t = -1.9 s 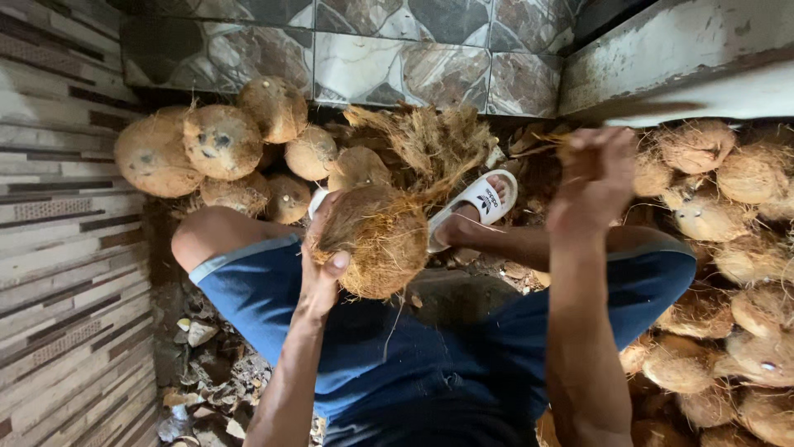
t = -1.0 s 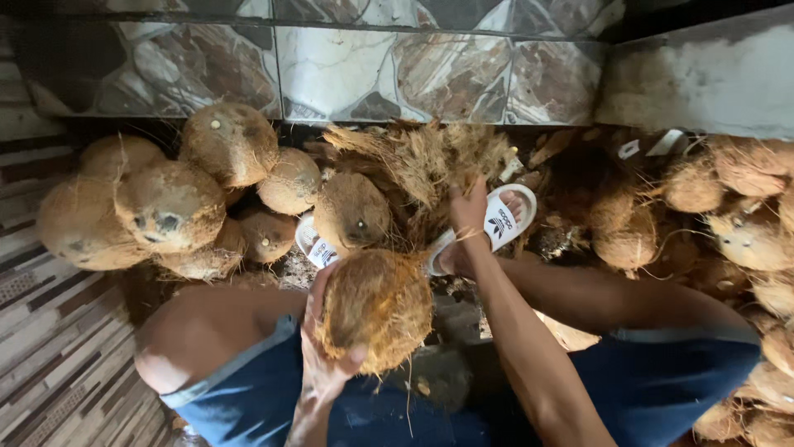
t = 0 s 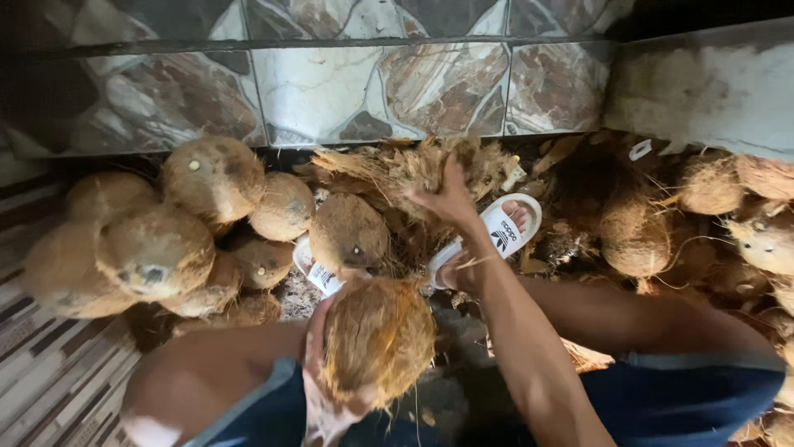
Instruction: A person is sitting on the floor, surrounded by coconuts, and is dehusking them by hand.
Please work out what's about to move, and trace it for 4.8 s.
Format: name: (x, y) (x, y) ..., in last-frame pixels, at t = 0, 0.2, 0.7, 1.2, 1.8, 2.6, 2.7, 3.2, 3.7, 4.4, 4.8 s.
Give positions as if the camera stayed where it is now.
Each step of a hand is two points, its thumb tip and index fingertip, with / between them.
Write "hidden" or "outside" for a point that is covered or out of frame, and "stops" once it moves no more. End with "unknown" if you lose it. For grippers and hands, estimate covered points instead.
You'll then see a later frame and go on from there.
fibrous brown coconut: (377, 339) (379, 358) (412, 446) outside (417, 430) outside outside outside outside outside outside
left hand: (377, 385)/(338, 293) (376, 410)/(331, 314) outside outside/(405, 423) outside/(372, 372) outside/(413, 386) outside/(413, 390) outside/(418, 384) outside/(404, 384) outside/(423, 395) outside/(414, 403)
right hand: (404, 199)/(454, 159) (451, 215)/(497, 175) (481, 374)/(424, 336) outside/(412, 406) outside outside outside outside outside outside outside

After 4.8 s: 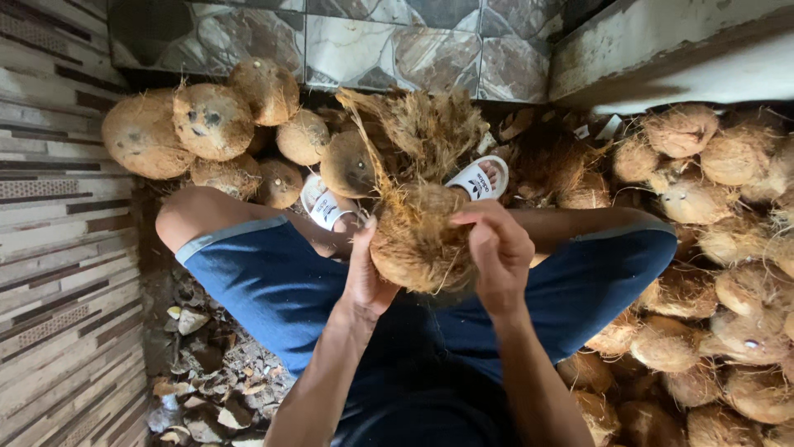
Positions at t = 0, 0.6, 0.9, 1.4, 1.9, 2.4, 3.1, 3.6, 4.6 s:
fibrous brown coconut: (423, 238) (424, 236) (416, 232) (427, 236) (399, 231) (414, 227) (422, 216) (404, 213) (368, 199)
tuft of coconut husk fiber: hidden hidden hidden hidden hidden hidden hidden (476, 225) (484, 155)
left hand: (376, 214)/(405, 212) (377, 218)/(405, 212) (367, 216)/(396, 207) (365, 221)/(409, 206) (340, 217)/(372, 199) (350, 213)/(385, 196) (430, 255)/(360, 194) (390, 240)/(340, 201) (360, 224)/(317, 181)
right hand: (479, 229)/(457, 230) (476, 228)/(462, 238) (445, 253)/(435, 221) (538, 203)/(508, 224) (436, 258)/(424, 224) (482, 222)/(449, 229) (433, 248)/(436, 248) (519, 208)/(499, 218) (502, 139)/(479, 138)

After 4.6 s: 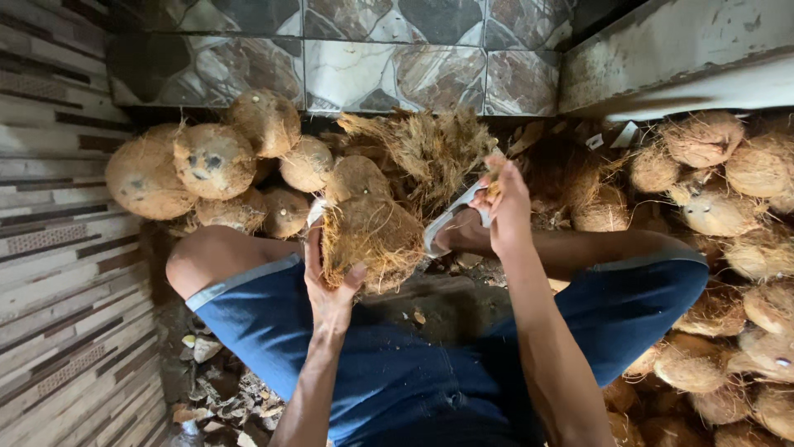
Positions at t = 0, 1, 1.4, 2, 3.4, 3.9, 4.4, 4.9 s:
fibrous brown coconut: (371, 243) (379, 216) (381, 211) (382, 208) (430, 269) (426, 297) (418, 280) (425, 298)
tuft of coconut husk fiber: (490, 186) (448, 175) (479, 144) hidden hidden hidden hidden hidden
left hand: (364, 273)/(318, 225) (374, 234)/(334, 207) (376, 228)/(337, 203) (383, 218)/(335, 197) (307, 301)/(333, 237) (377, 276)/(387, 262) (373, 260)/(377, 241) (397, 268)/(397, 247)
right hand: (509, 170)/(484, 167) (444, 183)/(443, 174) (479, 143)/(495, 136) (431, 131)/(467, 130) (465, 268)/(463, 216) (469, 299)/(457, 221) (516, 300)/(487, 267) (465, 327)/(440, 329)

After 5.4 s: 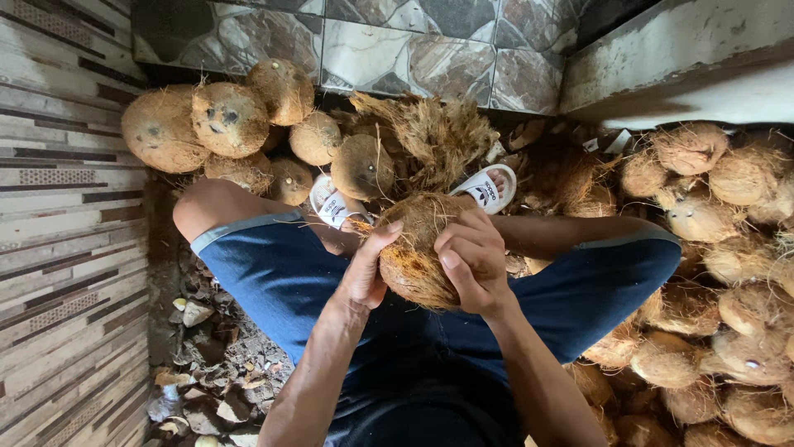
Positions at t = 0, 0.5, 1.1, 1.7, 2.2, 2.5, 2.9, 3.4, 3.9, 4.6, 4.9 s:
fibrous brown coconut: (428, 250) (424, 247) (423, 247) (430, 251) (418, 239) (423, 230) (424, 228) (419, 226) (418, 225) (424, 229) (428, 242)
left hand: (407, 224)/(406, 217) (400, 211)/(401, 213) (398, 215)/(399, 215) (406, 223)/(410, 222) (383, 211)/(395, 214) (384, 206)/(398, 207) (375, 204)/(395, 200) (370, 202)/(389, 200) (368, 204)/(390, 201) (360, 203)/(397, 192) (366, 186)/(390, 206)
right hand: (449, 252)/(447, 280) (455, 278)/(430, 263) (441, 287)/(434, 279) (445, 257)/(444, 279) (459, 265)/(457, 257) (437, 276)/(461, 260) (431, 264)/(456, 263) (425, 265)/(448, 259) (429, 261)/(449, 263) (472, 258)/(483, 259) (471, 275)/(487, 273)

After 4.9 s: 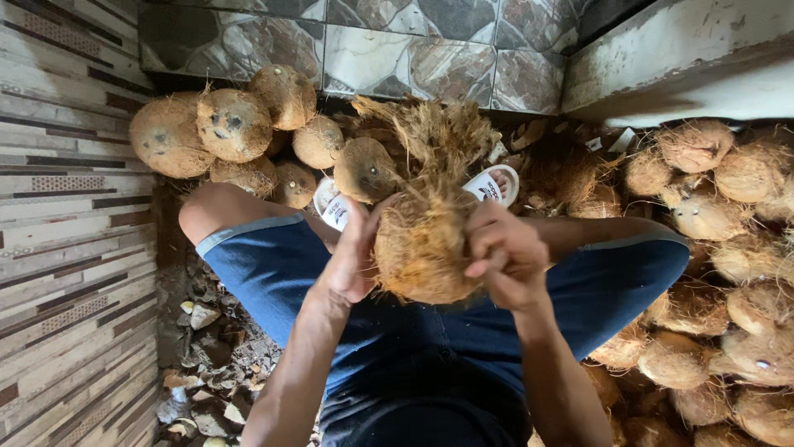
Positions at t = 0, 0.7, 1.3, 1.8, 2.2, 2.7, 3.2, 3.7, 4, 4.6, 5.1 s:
fibrous brown coconut: (427, 245) (426, 233) (421, 231) (415, 231) (420, 232) (418, 237) (418, 240) (415, 243) (408, 251) (364, 235) (363, 242)
tuft of coconut husk fiber: hidden hidden hidden hidden hidden hidden (493, 230) (529, 194) (597, 181) (533, 159) (472, 159)
left hand: (364, 190)/(391, 210) (400, 210)/(407, 208) (395, 213)/(397, 204) (387, 221)/(384, 201) (389, 218)/(390, 202) (374, 221)/(396, 211) (378, 220)/(392, 212) (364, 233)/(386, 220) (356, 243)/(375, 230) (352, 270)/(332, 221) (352, 245)/(342, 227)
right hand: (469, 276)/(486, 275) (480, 237)/(464, 253) (468, 248)/(448, 253) (463, 240)/(445, 245) (495, 231)/(467, 242) (456, 257)/(443, 236) (509, 226)/(489, 233) (548, 196)/(519, 199) (632, 184)/(594, 184) (523, 171)/(522, 158) (485, 157)/(472, 152)

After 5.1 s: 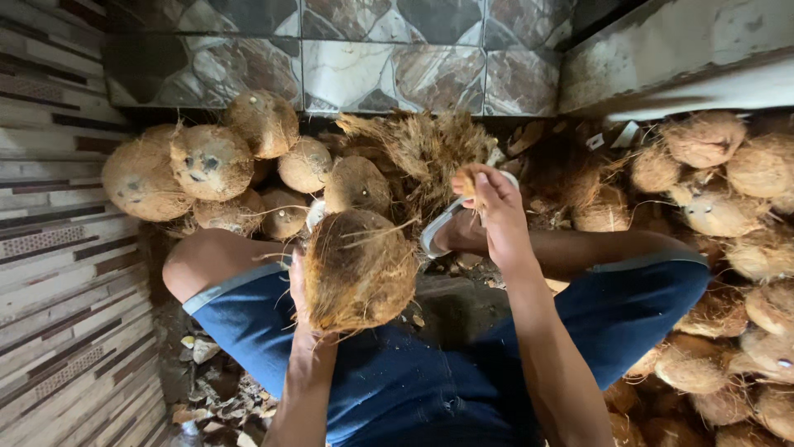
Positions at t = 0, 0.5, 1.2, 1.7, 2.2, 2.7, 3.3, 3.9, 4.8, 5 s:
fibrous brown coconut: (357, 271) (364, 294) (390, 329) (382, 363) (385, 285) (390, 252) (425, 305) (431, 283) (424, 295) (421, 294)
tuft of coconut husk fiber: (465, 183) (430, 178) hidden hidden hidden hidden hidden hidden hidden hidden
left hand: (346, 277)/(334, 257) (334, 288)/(333, 282) (323, 319)/(343, 312) (313, 353)/(328, 347) (330, 252)/(340, 254) (329, 238)/(363, 228) (339, 278)/(394, 256) (387, 279)/(371, 255) (395, 292)/(366, 257) (391, 289)/(371, 255)
right hand: (479, 181)/(465, 174) (420, 179)/(428, 173) (386, 171)/(399, 141) (380, 186)/(395, 154) (390, 164)/(418, 136) (458, 254)/(409, 209) (453, 260)/(418, 244) (470, 232)/(448, 224) (521, 320)/(478, 352) (514, 315)/(477, 353)

